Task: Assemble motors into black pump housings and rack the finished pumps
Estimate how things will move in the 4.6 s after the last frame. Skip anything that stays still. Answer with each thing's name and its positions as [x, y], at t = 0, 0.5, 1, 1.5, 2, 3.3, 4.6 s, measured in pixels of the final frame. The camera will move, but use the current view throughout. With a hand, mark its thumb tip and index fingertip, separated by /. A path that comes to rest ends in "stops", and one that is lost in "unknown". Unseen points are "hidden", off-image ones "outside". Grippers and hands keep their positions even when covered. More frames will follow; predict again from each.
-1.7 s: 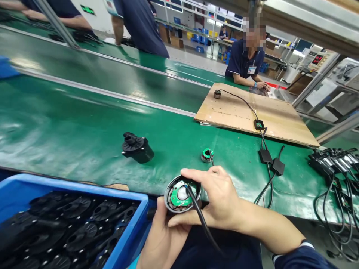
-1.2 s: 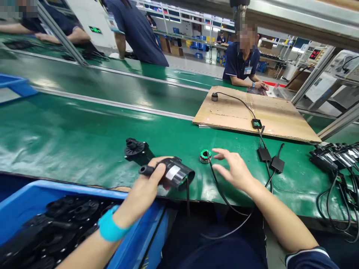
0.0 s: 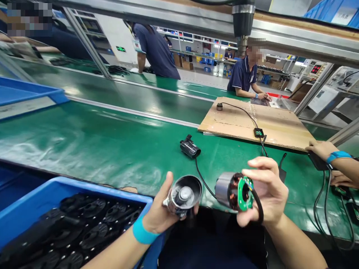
black pump housing: [184, 196] [188, 226] [189, 226] [187, 235] [193, 233] [209, 163] [192, 192]
motor with green circuit board and cable: [234, 191] [196, 231] [193, 223] [189, 230] [194, 229] hidden [191, 188]
left hand: [176, 173]/[196, 193] [195, 184]/[201, 215] unknown
right hand: [234, 223]/[239, 174] [194, 261]/[190, 216] [194, 264]/[184, 206] [193, 261]/[194, 194] outside/[194, 199] [164, 188]/[178, 151] [177, 214]/[197, 159]

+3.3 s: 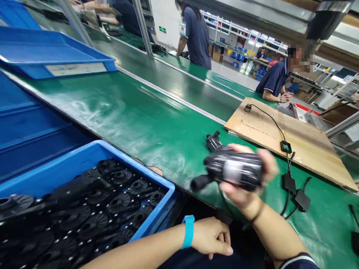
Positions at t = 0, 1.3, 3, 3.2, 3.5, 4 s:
black pump with motor and cable: [214, 143] [214, 143] [226, 146] [227, 143] [237, 152] [308, 187]
black pump housing: [234, 169] [217, 195] [211, 150] [213, 152] [226, 158] [304, 188]
left hand: [231, 259]/[227, 255] [231, 207]/[229, 184] [226, 151]/[232, 142] [219, 152]/[222, 134] [228, 164]/[233, 147] [294, 197]/[302, 179]
right hand: [198, 186]/[218, 152] [213, 220]/[238, 167] [262, 234]/[265, 225] [265, 234]/[268, 234] outside/[284, 265] outside

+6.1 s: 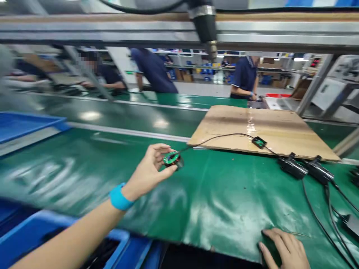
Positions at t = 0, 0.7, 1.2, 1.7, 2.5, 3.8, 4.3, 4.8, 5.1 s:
motor with green circuit board and cable: [173, 160] outside [206, 235] [205, 238] [205, 236] [205, 239] [205, 239] [203, 242] [202, 243]
left hand: [179, 165]/[170, 149] outside/[123, 247] [50, 252]/[36, 250] outside outside outside outside outside outside

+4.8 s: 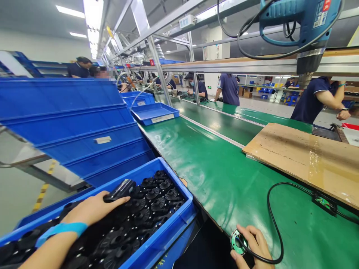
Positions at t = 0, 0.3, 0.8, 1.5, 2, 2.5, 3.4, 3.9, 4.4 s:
motor with green circuit board and cable: [240, 243] [239, 243] [242, 242] outside [227, 261] [239, 254] hidden hidden hidden
black pump housing: [112, 197] [129, 180] [217, 156] [226, 236] [214, 256] [225, 237] [228, 179] [237, 176] [244, 173]
black pump housing: [125, 190] [141, 174] [221, 161] [228, 147] stops
left hand: [133, 191]/[115, 197] [148, 179]/[136, 177] [223, 173]/[223, 159] [236, 214]/[239, 253] [231, 227]/[238, 253] [224, 197]/[237, 201] [244, 261]/[248, 248] outside outside
right hand: [235, 249]/[238, 228] [235, 249]/[237, 228] [233, 250]/[238, 225] outside outside/[232, 239] [208, 254]/[238, 211] [211, 185]/[224, 167] unknown

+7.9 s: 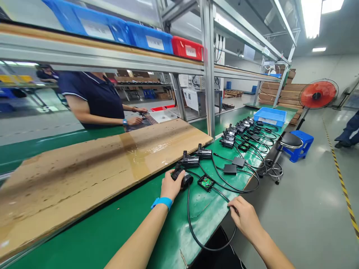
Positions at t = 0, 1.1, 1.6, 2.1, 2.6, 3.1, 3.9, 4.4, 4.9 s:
brown cardboard sheet: [101, 168] [101, 168] [101, 168] [101, 168] [101, 168] [114, 164] [117, 162] [100, 164] [96, 165]
thin metal bar: hidden outside outside outside outside [14, 260] outside [0, 260] [13, 259]
right hand: [233, 206]/[228, 207] [133, 214]/[135, 204] [139, 217]/[134, 211] [138, 217]/[134, 210] [129, 195]/[132, 192] [124, 179]/[122, 181] [132, 177]/[128, 180] stops

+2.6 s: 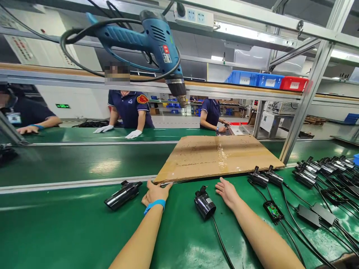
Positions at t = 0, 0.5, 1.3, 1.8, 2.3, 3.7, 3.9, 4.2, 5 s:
brown cardboard sheet: [219, 157] [220, 155] [224, 155] [221, 153] [221, 153] [156, 187] stops
thin metal bar: [165, 184] [176, 183] [166, 191] [173, 180] [174, 182] [170, 187] stops
left hand: [171, 181]/[147, 179] [174, 182]/[152, 180] [163, 196]/[160, 209] [178, 180]/[171, 184] [177, 183]/[173, 185] unknown
right hand: [215, 179]/[216, 178] [214, 167]/[212, 168] [218, 168]/[215, 168] [217, 168]/[214, 168] [216, 168]/[213, 168] [206, 178]/[202, 180] stops

